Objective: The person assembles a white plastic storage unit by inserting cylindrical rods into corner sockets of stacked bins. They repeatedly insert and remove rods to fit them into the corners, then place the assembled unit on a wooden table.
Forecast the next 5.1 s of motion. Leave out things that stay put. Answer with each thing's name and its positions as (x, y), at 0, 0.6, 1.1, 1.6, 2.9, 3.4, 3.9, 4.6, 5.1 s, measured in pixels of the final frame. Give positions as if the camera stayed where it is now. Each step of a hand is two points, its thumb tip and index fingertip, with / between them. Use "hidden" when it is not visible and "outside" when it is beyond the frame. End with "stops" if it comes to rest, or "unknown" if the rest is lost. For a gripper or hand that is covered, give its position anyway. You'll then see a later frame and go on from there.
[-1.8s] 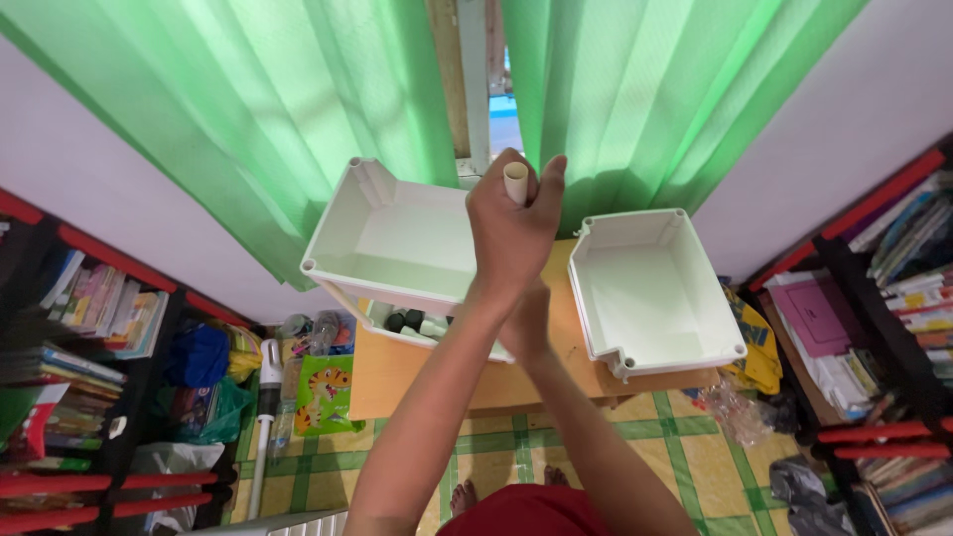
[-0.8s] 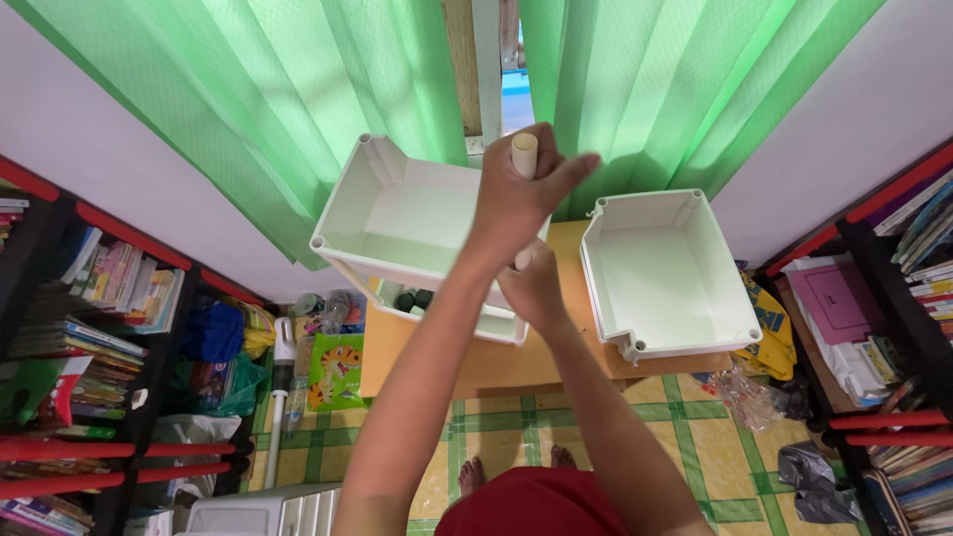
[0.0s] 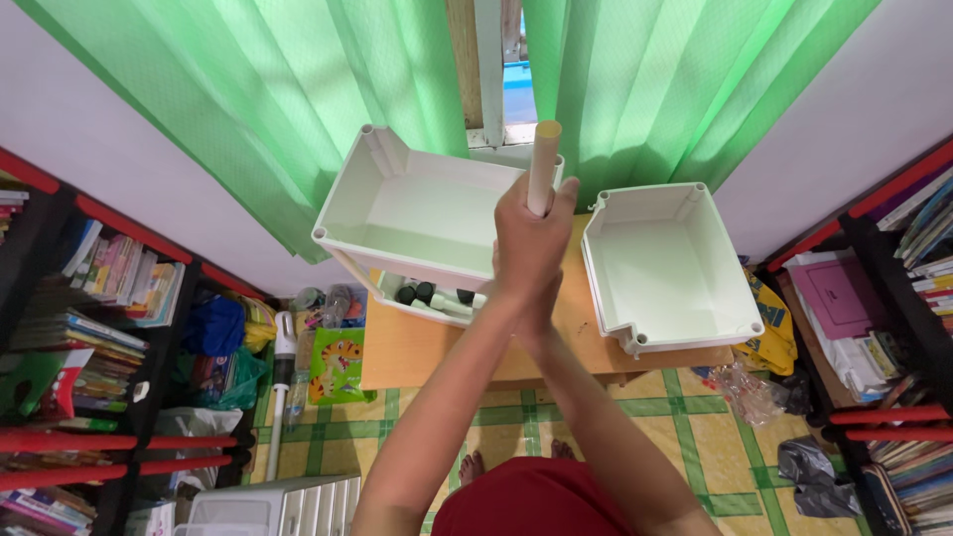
white two-tier plastic bin rack: (435, 223) (430, 230) (427, 231) (436, 234) (461, 230) (434, 232) (447, 240) (421, 238) (420, 238)
white cylindrical rod: (539, 194) (537, 199) (523, 188) (559, 199) (657, 289) (587, 336) (572, 341) (507, 334) (480, 315)
left hand: (574, 185)/(561, 201) (575, 162)/(556, 189) (554, 153)/(547, 189) (582, 194)/(556, 191) (480, 330)/(493, 312) (488, 326)/(478, 287) (487, 334)/(477, 341) (407, 326)/(400, 316) (407, 322)/(398, 318)
right hand: (492, 252)/(509, 232) (490, 270)/(495, 261) (489, 258)/(503, 244) (510, 248)/(516, 231) (614, 332)/(625, 338) (579, 368)/(581, 361) (570, 373)/(562, 373) (500, 347)/(501, 362) (476, 329)/(494, 309)

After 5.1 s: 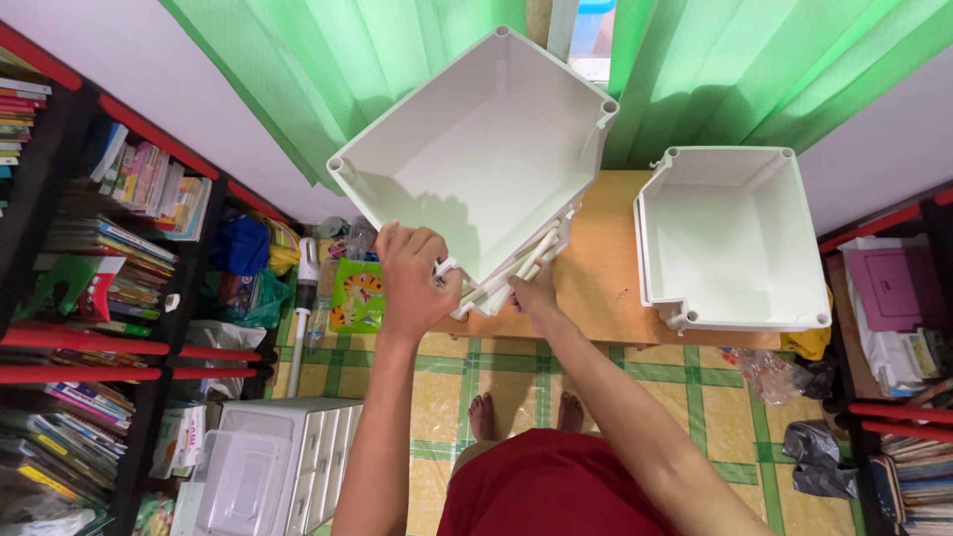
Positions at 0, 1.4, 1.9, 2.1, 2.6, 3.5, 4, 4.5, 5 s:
white two-tier plastic bin rack: (476, 174) (487, 190) (476, 197) (482, 198) (485, 200) (481, 205) (481, 206) (471, 206) (467, 214)
left hand: (450, 267)/(441, 261) (406, 280)/(406, 272) (566, 288)/(555, 237) (594, 271)/(598, 246) (597, 268)/(593, 257) (595, 265)/(585, 263) (593, 267)/(583, 265) (574, 287)/(561, 276) (477, 272)/(495, 249)
right hand: (511, 279)/(532, 261) (599, 263)/(615, 246) (593, 256)/(594, 252) (595, 271)/(592, 265) (595, 268)/(588, 271) (595, 278)/(577, 272) (587, 280)/(563, 286) (564, 285)/(562, 282) (567, 281)/(558, 286)

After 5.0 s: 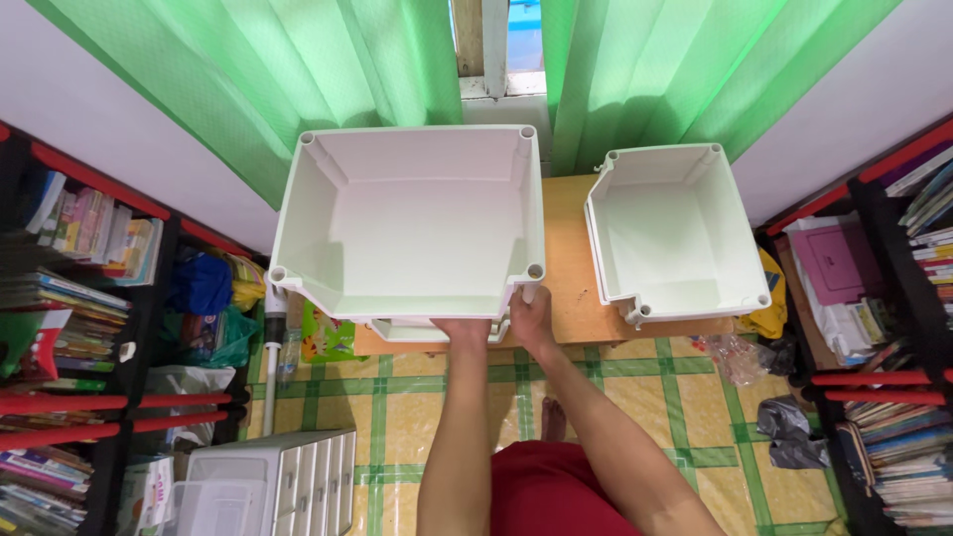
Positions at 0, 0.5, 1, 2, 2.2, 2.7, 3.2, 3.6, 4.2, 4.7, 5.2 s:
white two-tier plastic bin rack: (412, 232) (411, 230) (416, 234) (407, 228) (415, 232) (439, 204) (434, 206) (436, 211) (436, 205) (448, 218) (450, 206)
left hand: (430, 288)/(446, 264) (455, 266)/(474, 246) (476, 262)/(493, 248) (535, 312)/(532, 304) (536, 317)/(536, 316) (489, 321)/(496, 328) (486, 327)/(487, 320) (483, 329)/(484, 325) (485, 326)/(482, 313) (488, 330)/(485, 317) (492, 327)/(491, 319)
right hand: (516, 288)/(509, 293) (516, 288)/(508, 296) (515, 291)/(515, 306) (516, 303)/(513, 301) (514, 314)/(510, 308) (475, 335)/(474, 321) (534, 263)/(502, 255) (465, 304)/(469, 290) (460, 320)/(463, 303) (456, 331)/(459, 305) (480, 314)/(480, 303)

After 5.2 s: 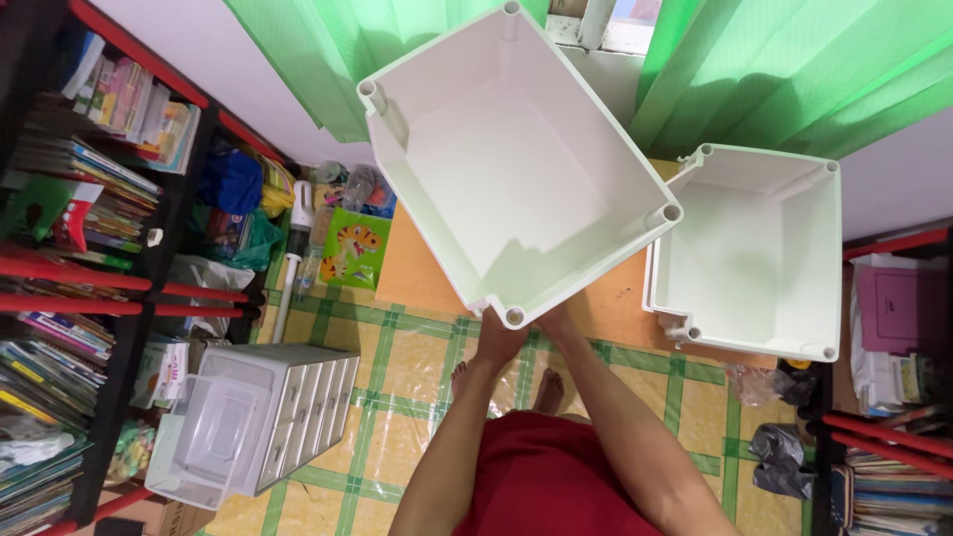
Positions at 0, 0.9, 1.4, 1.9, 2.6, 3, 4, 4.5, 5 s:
white two-tier plastic bin rack: (514, 167) (515, 163) (522, 163) (515, 148) (518, 162) (519, 163) (519, 171) (517, 155) (537, 166)
left hand: (530, 312)/(530, 302) (532, 312)/(532, 306) (534, 309)/(536, 302) (530, 304)/(530, 309) (533, 315)/(527, 324) (530, 314)/(523, 325) (548, 312)/(545, 295) (495, 292)/(486, 299) (462, 263)/(462, 260)
right hand: (517, 290)/(518, 277) (510, 284)/(507, 271) (516, 291)/(519, 278) (521, 282)/(526, 273) (553, 286)/(563, 301) (578, 298)/(602, 294) (506, 330)/(534, 299) (611, 278)/(626, 254) (592, 310)/(593, 303)

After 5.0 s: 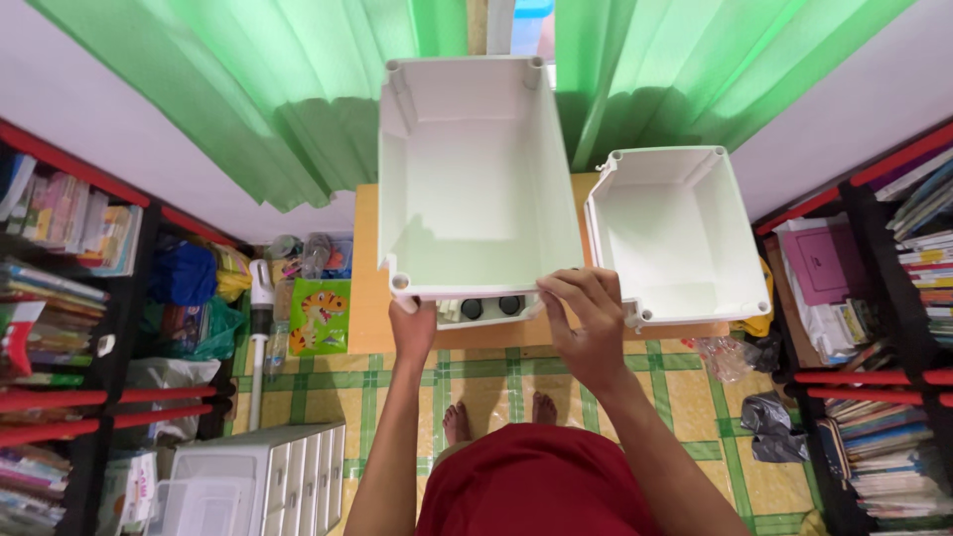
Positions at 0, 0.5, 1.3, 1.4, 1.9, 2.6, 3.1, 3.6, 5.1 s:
white two-tier plastic bin rack: (475, 186) (495, 190) (516, 192) (508, 188) (502, 193) (513, 187) (511, 185) (510, 187) (506, 195)
left hand: (430, 289)/(430, 287) (417, 273)/(417, 266) (545, 334)/(541, 324) (546, 327)/(546, 322) (540, 325)/(543, 312) (550, 317)/(537, 287) (543, 312)/(543, 296) (539, 312)/(538, 292) (537, 321)/(535, 308)
right hand: (543, 291)/(542, 283) (527, 313)/(521, 305) (592, 295)/(575, 308) (561, 301)/(551, 304) (516, 292)/(515, 278) (522, 275)/(516, 271) (520, 279)/(516, 278) (521, 280)/(519, 279) (530, 284)/(536, 284)

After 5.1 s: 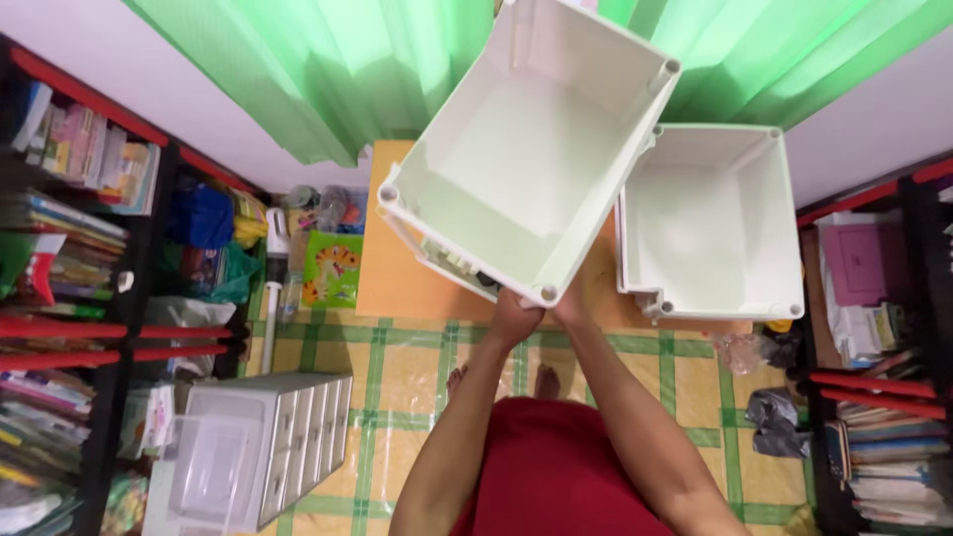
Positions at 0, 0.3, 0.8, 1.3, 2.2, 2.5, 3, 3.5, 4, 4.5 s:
white two-tier plastic bin rack: (527, 155) (522, 137) (523, 139) (516, 134) (533, 142) (526, 138) (530, 145) (528, 167) (490, 164) (497, 163)
left hand: (548, 293)/(547, 280) (540, 289)/(548, 275) (542, 284)/(544, 288) (541, 283)/(543, 286) (510, 263)/(473, 235) (508, 259)/(468, 238) (495, 257)/(466, 236) (400, 209)/(411, 207) (589, 288)/(585, 230) (607, 259)/(583, 260)
right hand: (544, 253)/(551, 253) (578, 281)/(575, 257) (534, 292)/(534, 285) (536, 287)/(534, 280) (516, 281)/(521, 263) (504, 288)/(501, 269) (507, 278)/(502, 263) (597, 259)/(613, 261) (562, 267)/(558, 251) (571, 257)/(574, 255)

